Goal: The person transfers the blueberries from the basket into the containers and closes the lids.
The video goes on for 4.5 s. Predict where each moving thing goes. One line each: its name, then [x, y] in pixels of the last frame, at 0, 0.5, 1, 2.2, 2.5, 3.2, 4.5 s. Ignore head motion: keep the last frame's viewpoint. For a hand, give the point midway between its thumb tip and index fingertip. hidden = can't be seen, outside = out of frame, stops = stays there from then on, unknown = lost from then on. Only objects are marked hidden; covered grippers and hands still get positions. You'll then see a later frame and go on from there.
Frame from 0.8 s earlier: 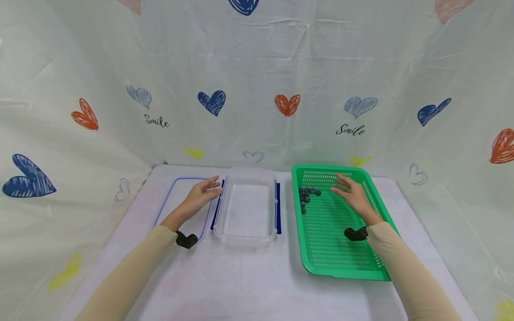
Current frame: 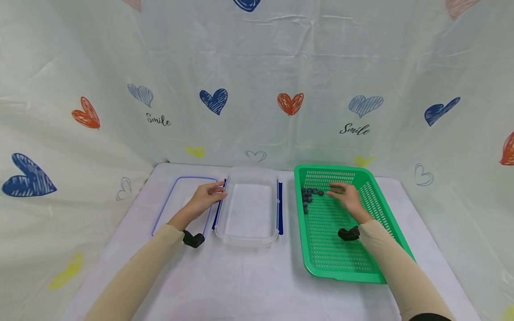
blueberry: [320, 193] [320, 193] [320, 193] [320, 191] [321, 190] [323, 187] [315, 180]
right hand: [328, 190] [324, 191] [322, 193] [320, 193] [323, 190] [324, 186] [317, 181]

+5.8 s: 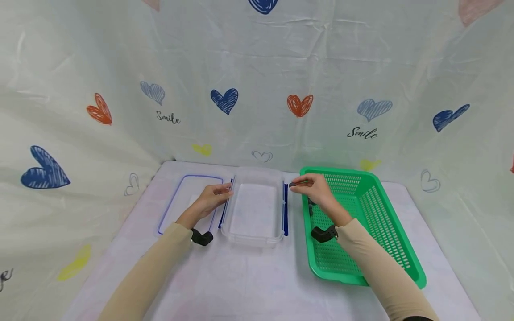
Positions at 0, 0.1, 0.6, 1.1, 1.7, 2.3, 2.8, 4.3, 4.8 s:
blueberry: [290, 185] [287, 185] [276, 182] [267, 184] [246, 196] stops
right hand: [289, 186] [286, 186] [274, 183] [265, 186] [263, 187] [276, 180] [295, 177] [314, 198] [313, 207]

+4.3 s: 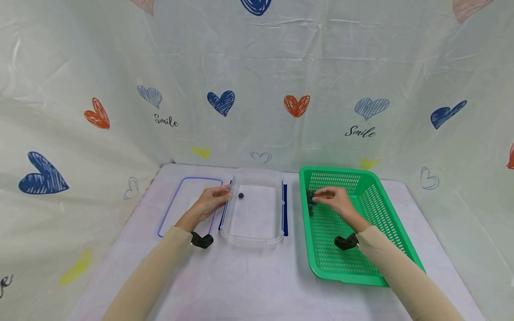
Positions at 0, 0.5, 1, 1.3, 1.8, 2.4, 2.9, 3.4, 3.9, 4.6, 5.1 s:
blueberry: [311, 213] [311, 213] [311, 213] [311, 213] [311, 212] [313, 209] [316, 202] [320, 193] [322, 187] [319, 178] [309, 175]
right hand: [313, 198] [312, 207] [312, 211] [311, 213] [311, 214] [313, 210] [316, 203] [321, 196] [323, 188] [319, 181] [309, 177]

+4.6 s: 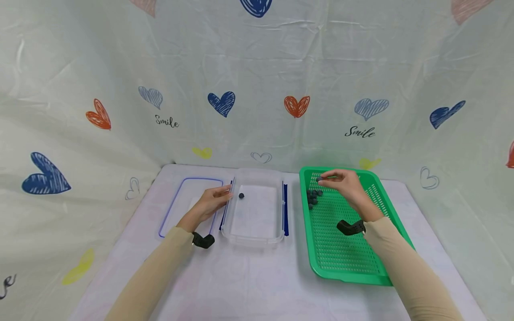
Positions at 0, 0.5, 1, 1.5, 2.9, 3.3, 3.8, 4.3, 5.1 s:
blueberry: [319, 178] [309, 175] [298, 175] [286, 177] [271, 190] [260, 212] stops
right hand: [319, 181] [309, 177] [298, 176] [285, 177] [269, 192] [275, 188] [292, 182] [306, 182] [314, 193]

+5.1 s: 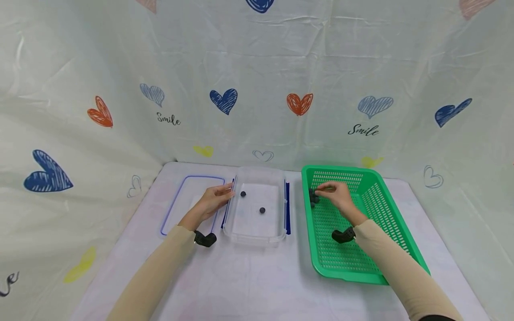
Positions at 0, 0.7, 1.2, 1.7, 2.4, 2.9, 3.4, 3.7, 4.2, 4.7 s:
blueberry: [317, 201] [317, 201] [317, 201] [316, 200] [319, 198] [324, 194] [327, 191] [326, 189] [324, 187] [321, 187]
right hand: [316, 191] [319, 197] [317, 201] [316, 202] [319, 200] [325, 195] [327, 192] [327, 189] [326, 188] [323, 187]

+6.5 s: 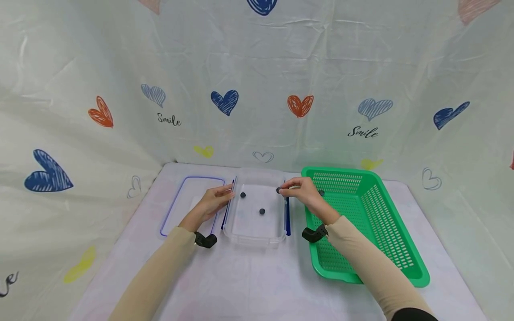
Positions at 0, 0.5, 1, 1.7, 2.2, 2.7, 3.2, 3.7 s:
blueberry: [279, 190] [267, 208] stops
right hand: [278, 191] [282, 190] [291, 188] [312, 184] [318, 190] [314, 198] [312, 204] [311, 207]

